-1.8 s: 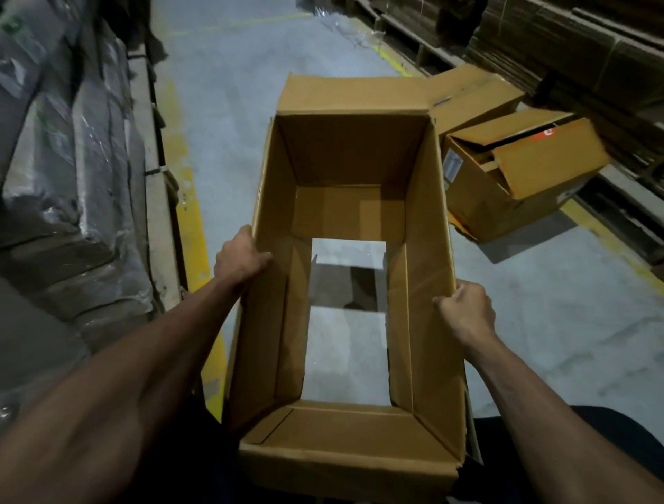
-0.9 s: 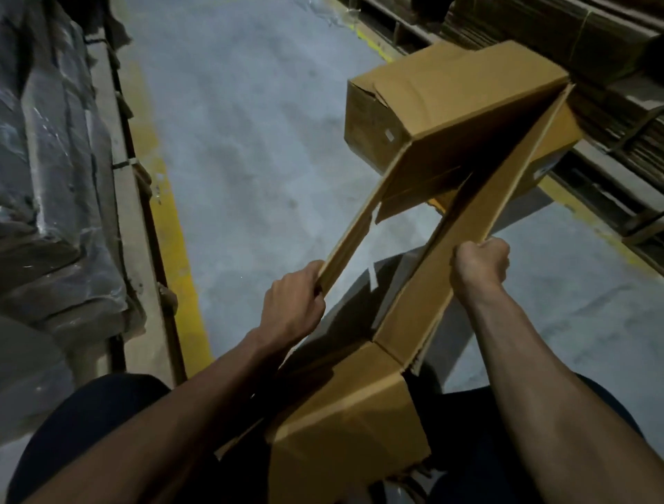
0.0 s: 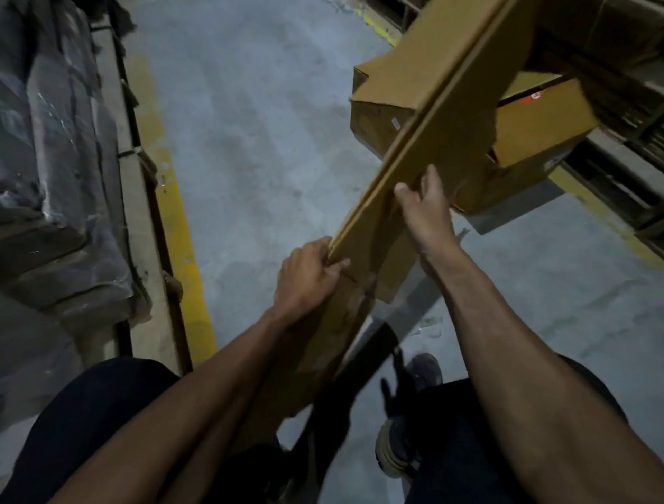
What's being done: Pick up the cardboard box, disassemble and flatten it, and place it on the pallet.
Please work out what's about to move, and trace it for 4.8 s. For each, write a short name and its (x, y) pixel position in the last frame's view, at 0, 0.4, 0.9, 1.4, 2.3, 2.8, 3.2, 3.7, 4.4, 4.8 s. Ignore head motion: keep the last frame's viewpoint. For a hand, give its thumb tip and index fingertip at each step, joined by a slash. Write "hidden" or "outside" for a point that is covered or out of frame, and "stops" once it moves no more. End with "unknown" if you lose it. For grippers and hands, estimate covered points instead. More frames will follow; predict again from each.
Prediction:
long boAt cardboard box with white labels: (389, 213) (334, 177) (313, 142) (320, 210) (290, 218) (274, 192) (232, 105) outside outside hidden
left hand: (348, 257)/(342, 251) (302, 168)/(298, 169) (253, 124)/(261, 140) (263, 256)/(275, 280) (247, 271)/(262, 282) (228, 264)/(223, 264) (165, 186)/(160, 200) outside/(94, 18) unknown
right hand: (399, 184)/(426, 165) (399, 254)/(427, 255) (404, 232)/(401, 234) (368, 258)/(369, 253) (357, 265)/(361, 257) (340, 242)/(345, 234) (320, 150)/(332, 142) outside outside unknown

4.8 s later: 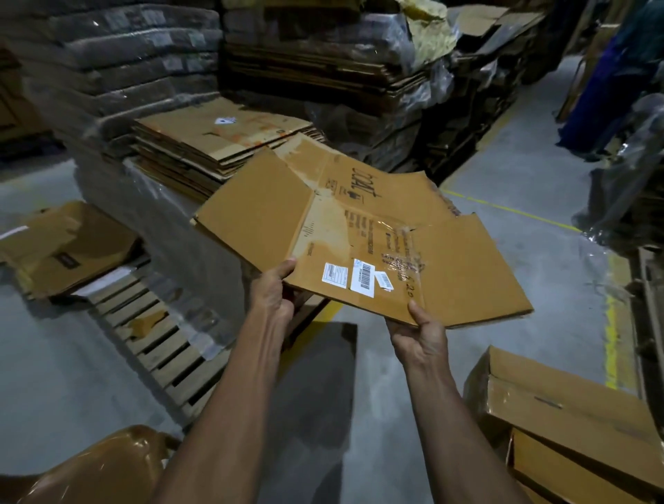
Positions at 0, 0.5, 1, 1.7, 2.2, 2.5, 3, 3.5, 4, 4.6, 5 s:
long boAt cardboard box with white labels: (358, 229) (293, 157) (250, 93) (247, 120) (243, 115) (242, 118) (242, 126) (242, 126) hidden hidden hidden
left hand: (300, 263)/(298, 261) (246, 197)/(243, 193) (222, 129)/(222, 118) (248, 149)/(250, 158) (244, 142)/(248, 150) (254, 145)/(244, 140) (275, 150)/(270, 145) (313, 199)/(313, 202) (364, 249)/(367, 250) (486, 370)/(490, 366) (592, 445)/(594, 437)
right hand: (401, 302)/(406, 292) (338, 212)/(341, 204) (292, 132)/(292, 127) (288, 138)/(285, 139) (279, 131)/(290, 127) (270, 138)/(266, 132) (291, 146)/(291, 141) (340, 205)/(355, 209) (380, 276)/(398, 293) (492, 438)/(505, 471) outside

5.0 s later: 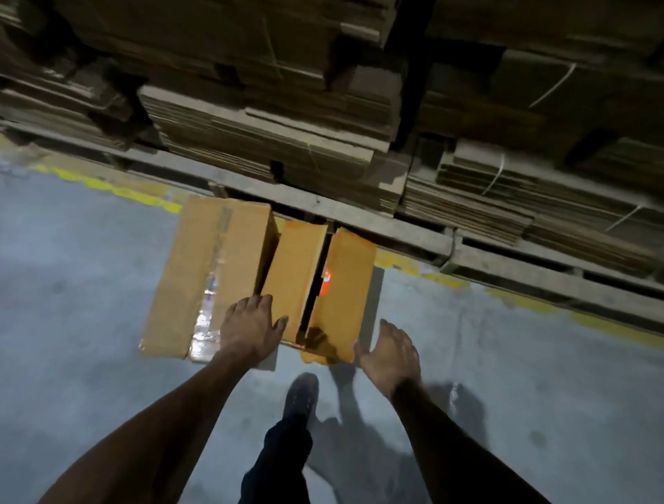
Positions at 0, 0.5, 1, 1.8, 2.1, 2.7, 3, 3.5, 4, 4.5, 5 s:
cardboard box with orange tape: (320, 291) (317, 286) (319, 286) (359, 363) (352, 445) outside outside outside outside outside outside
left hand: (286, 314)/(270, 300) (303, 283)/(277, 262) (304, 288)/(280, 257) (354, 361)/(313, 329) (342, 449)/(287, 427) outside outside outside outside outside outside
right hand: (356, 338)/(383, 321) (338, 297)/(370, 290) (334, 300)/(370, 290) (394, 382)/(425, 380) (388, 453)/(420, 434) outside outside outside outside outside outside

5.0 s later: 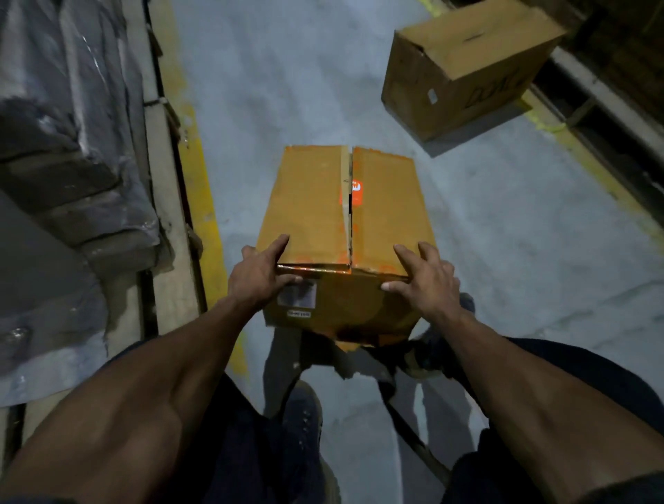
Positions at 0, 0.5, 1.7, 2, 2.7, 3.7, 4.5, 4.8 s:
cardboard box with orange tape: (348, 244) (327, 295) (332, 233) (335, 230) (329, 273) (353, 247) (334, 257) (334, 250)
left hand: (303, 275)/(283, 233) (284, 212)/(256, 180) (262, 285)/(254, 215) (267, 266)/(254, 205) (272, 171)/(235, 136) (305, 232)/(258, 235) (303, 263)/(260, 248) (306, 273)/(270, 244)
right hand: (381, 281)/(399, 244) (395, 231)/(414, 220) (402, 318)/(399, 238) (392, 298)/(399, 235) (411, 189)/(445, 155) (402, 231)/(445, 228) (378, 279)/(407, 250) (378, 276)/(399, 254)

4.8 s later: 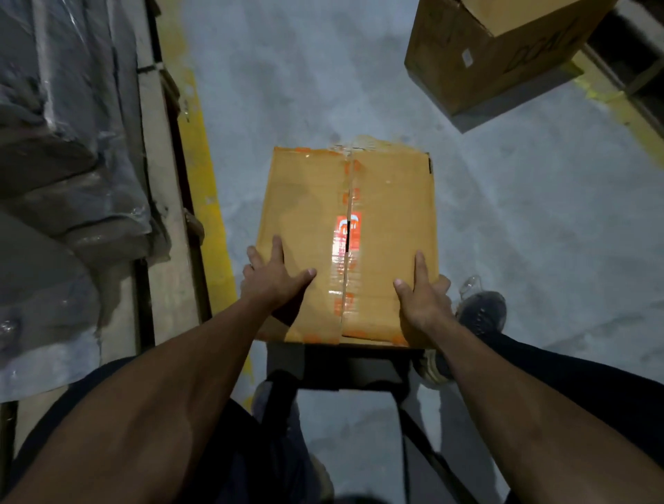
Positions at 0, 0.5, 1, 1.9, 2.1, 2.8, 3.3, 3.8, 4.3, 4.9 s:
cardboard box with orange tape: (348, 244) (348, 243) (331, 246) (337, 227) (348, 224) (341, 222) (358, 226) (350, 230) (340, 219) (339, 225)
left hand: (314, 270)/(273, 235) (358, 293)/(353, 267) (279, 260)/(272, 236) (266, 242)/(256, 250) (270, 240)/(259, 235) (269, 241)/(258, 239) (273, 239)/(255, 235) (274, 239)/(259, 235) (273, 223)/(254, 207) (339, 228)/(322, 226)
right hand: (399, 276)/(424, 250) (401, 275)/(424, 250) (398, 276)/(424, 250) (406, 241)/(423, 216) (408, 245)/(419, 218) (365, 262)/(391, 261) (452, 246)/(459, 238) (436, 234)/(447, 248) (430, 239)/(436, 257) (462, 257)/(452, 268)

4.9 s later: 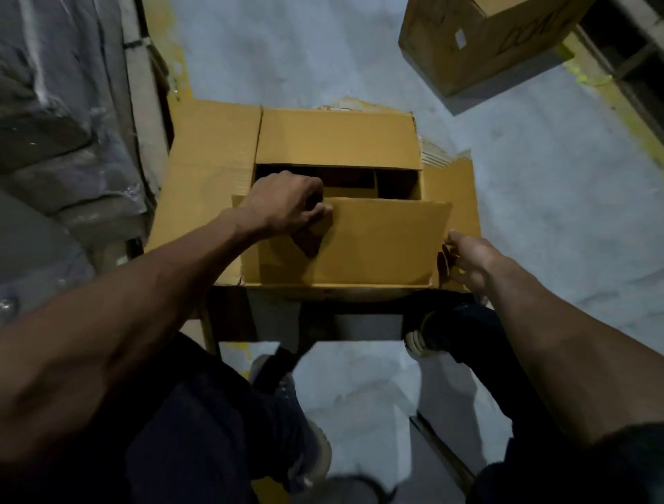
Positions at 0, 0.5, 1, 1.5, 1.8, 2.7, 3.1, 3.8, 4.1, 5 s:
cardboard box with orange tape: (332, 203) (333, 227) (328, 213) (318, 260) (314, 262) (319, 266) (326, 254) (323, 266) (321, 263) (324, 260)
left hand: (332, 205)/(316, 203) (352, 325)/(336, 308) (340, 299)/(338, 292) (339, 367)/(328, 349) (352, 314)/(333, 293) (315, 134)/(319, 142) (347, 167)/(339, 122) (344, 168)/(330, 158) (327, 179)/(327, 143) (242, 238)/(230, 228)
right hand: (449, 234)/(440, 245) (419, 248)/(431, 250) (412, 262)/(423, 250) (410, 301)/(420, 291) (402, 263)/(409, 258) (404, 262)/(409, 259) (404, 259)/(411, 255) (403, 262)/(412, 255) (404, 264)/(412, 258) (404, 275)/(406, 272)

